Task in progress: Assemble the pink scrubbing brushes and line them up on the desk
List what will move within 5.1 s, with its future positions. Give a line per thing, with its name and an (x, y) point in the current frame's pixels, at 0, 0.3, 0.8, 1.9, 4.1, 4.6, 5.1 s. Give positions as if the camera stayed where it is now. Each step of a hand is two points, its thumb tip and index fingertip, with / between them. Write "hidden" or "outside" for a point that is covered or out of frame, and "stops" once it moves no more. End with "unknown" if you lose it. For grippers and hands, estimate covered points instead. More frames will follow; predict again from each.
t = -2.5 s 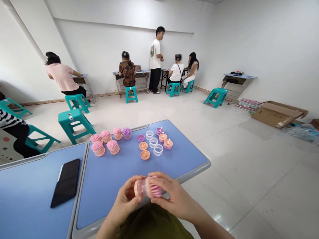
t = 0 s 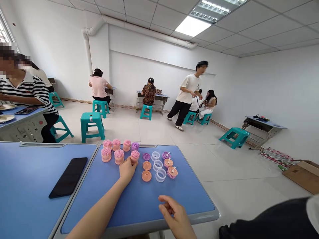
pink bristle brush head: (172, 173) (172, 173) (173, 172) (164, 211) hidden hidden (160, 216)
clear plastic brush body: (160, 175) (160, 175) (161, 173) (146, 209) hidden hidden hidden
left hand: (136, 162)/(133, 161) (132, 167)/(130, 161) (161, 179)/(159, 171) (151, 225)/(147, 207) unknown
right hand: (159, 203)/(156, 200) (173, 183)/(170, 184) (170, 175)/(177, 166) (165, 224)/(158, 202) unknown

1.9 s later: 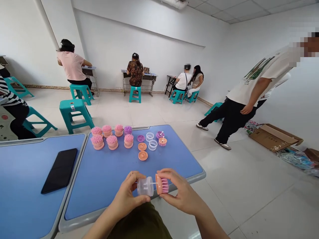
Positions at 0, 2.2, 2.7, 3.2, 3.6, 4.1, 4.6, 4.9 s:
pink bristle brush head: (162, 185) hidden hidden (162, 189) (157, 196) (157, 196) (157, 193) (158, 193)
clear plastic brush body: (146, 187) hidden hidden hidden (145, 200) (146, 200) (145, 195) (147, 194)

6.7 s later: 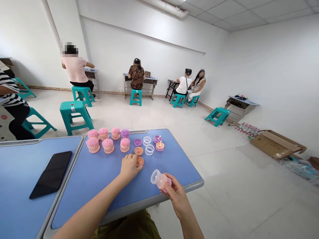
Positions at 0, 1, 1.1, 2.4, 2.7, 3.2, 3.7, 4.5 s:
pink bristle brush head: (165, 182) (160, 192) (160, 194) (150, 200) (148, 201) (150, 203) (151, 205) (145, 195)
clear plastic brush body: (158, 178) (151, 192) (151, 193) (138, 199) (136, 199) (141, 202) (143, 204) (137, 197)
peach round brush cap: (140, 161) (142, 191) (142, 195) (130, 199) (129, 199) (134, 202) (134, 204) (129, 200)
left hand: (140, 165)/(139, 161) (143, 200)/(147, 181) (141, 203)/(147, 180) (138, 216)/(138, 187) (137, 217)/(137, 188) (138, 215)/(138, 183) (134, 209)/(140, 192) (131, 207)/(136, 190)
right hand: (164, 181)/(162, 175) (156, 200)/(155, 183) (157, 203)/(155, 185) (148, 212)/(141, 194) (147, 211)/(140, 192) (145, 213)/(144, 191) (150, 194)/(142, 188) (143, 192)/(139, 192)

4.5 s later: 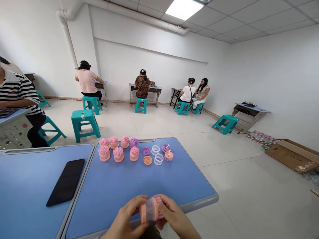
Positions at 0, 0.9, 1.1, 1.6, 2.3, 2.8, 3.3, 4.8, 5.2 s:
pink bristle brush head: (159, 208) (159, 208) (157, 210) (155, 202) (153, 207) (133, 188) (97, 164) stops
clear plastic brush body: (151, 210) (151, 210) (150, 211) (147, 205) (144, 208) (129, 195) (98, 170) stops
peach round brush cap: (143, 212) (145, 212) (143, 212) (141, 208) (139, 211) (115, 188) (99, 173) stops
pink bristle brush head: (169, 156) (169, 156) (169, 156) (169, 156) (169, 156) (169, 156) (169, 156) (168, 160) (171, 174)
clear plastic brush body: (159, 159) (159, 159) (159, 159) (159, 159) (159, 159) (159, 159) (159, 159) (158, 158) (157, 172)
left hand: (144, 221)/(149, 201) (142, 221)/(148, 201) (141, 220)/(148, 198) (142, 217)/(146, 196) (144, 216)/(145, 197) (128, 196)/(129, 185) (104, 171)/(98, 168) (157, 162)/(156, 156) (157, 177)/(157, 169)
right hand: (157, 204)/(151, 204) (154, 202)/(150, 204) (154, 207)/(150, 202) (154, 214)/(151, 196) (151, 215)/(148, 196) (151, 205)/(150, 187) (172, 171)/(171, 170) (166, 163)/(166, 153) (169, 180)/(171, 164)

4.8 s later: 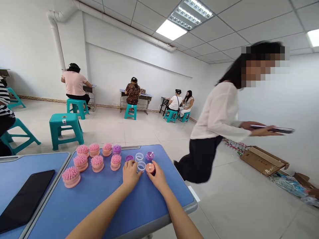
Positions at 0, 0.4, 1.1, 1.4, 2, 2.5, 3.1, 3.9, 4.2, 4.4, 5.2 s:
pink bristle brush head: (151, 169) (150, 183) (135, 218) (134, 221) (134, 222) (135, 221) (159, 198) (146, 214) (145, 218) (142, 219) (141, 222)
clear plastic brush body: (141, 167) (136, 182) (122, 219) (122, 221) (123, 226) (126, 225) (151, 194) (137, 214) (137, 219) (135, 220) (131, 221)
peach round brush cap: (130, 170) (130, 170) (130, 170) (130, 170) (130, 170) (130, 170) (130, 183) (131, 214) (128, 221) (126, 223) (123, 223)
left hand: (140, 171)/(140, 165) (136, 188)/(137, 179) (128, 231)/(127, 210) (129, 234)/(132, 211) (128, 234)/(133, 212) (129, 236)/(136, 216) (134, 173)/(132, 165) (127, 228)/(138, 194) (130, 238)/(135, 206) (126, 237)/(133, 206) (124, 236)/(131, 207)
right hand: (149, 172)/(150, 161) (149, 191)/(152, 173) (138, 228)/(131, 209) (138, 232)/(130, 213) (134, 219)/(131, 218) (133, 236)/(131, 209) (159, 197)/(158, 188) (143, 225)/(141, 202) (146, 230)/(146, 205) (143, 230)/(142, 206) (138, 235)/(138, 209)

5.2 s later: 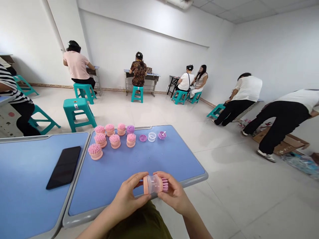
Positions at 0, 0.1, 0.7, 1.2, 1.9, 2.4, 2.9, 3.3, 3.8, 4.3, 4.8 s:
pink bristle brush head: (163, 185) (163, 185) (161, 190) (161, 190) (168, 188) (167, 189) (165, 191) (163, 190) (159, 191) (155, 191) (156, 190)
clear plastic brush body: (153, 185) (152, 185) (146, 188) (145, 189) (157, 190) (156, 192) (155, 192) (152, 191) (146, 191) (143, 192) (144, 192)
peach round brush cap: (146, 185) (146, 185) (144, 187) (142, 187) (145, 193) (140, 197) (142, 197) (143, 194) (142, 191) stops
left hand: (147, 194)/(150, 175) (147, 194)/(149, 175) (142, 198)/(142, 176) (140, 199)/(141, 176) (149, 207)/(153, 182) (153, 210)/(155, 186) (152, 210)/(153, 183) (149, 205)/(150, 179) (143, 195)/(148, 183) (138, 190)/(146, 190) (141, 202)/(146, 183)
right hand: (159, 194)/(157, 176) (159, 195)/(156, 177) (157, 200)/(151, 179) (157, 199)/(151, 180) (164, 199)/(159, 179) (166, 201)/(161, 181) (163, 201)/(158, 183) (160, 199)/(155, 182) (155, 201)/(149, 182) (154, 199)/(145, 191) (154, 200)/(145, 188)

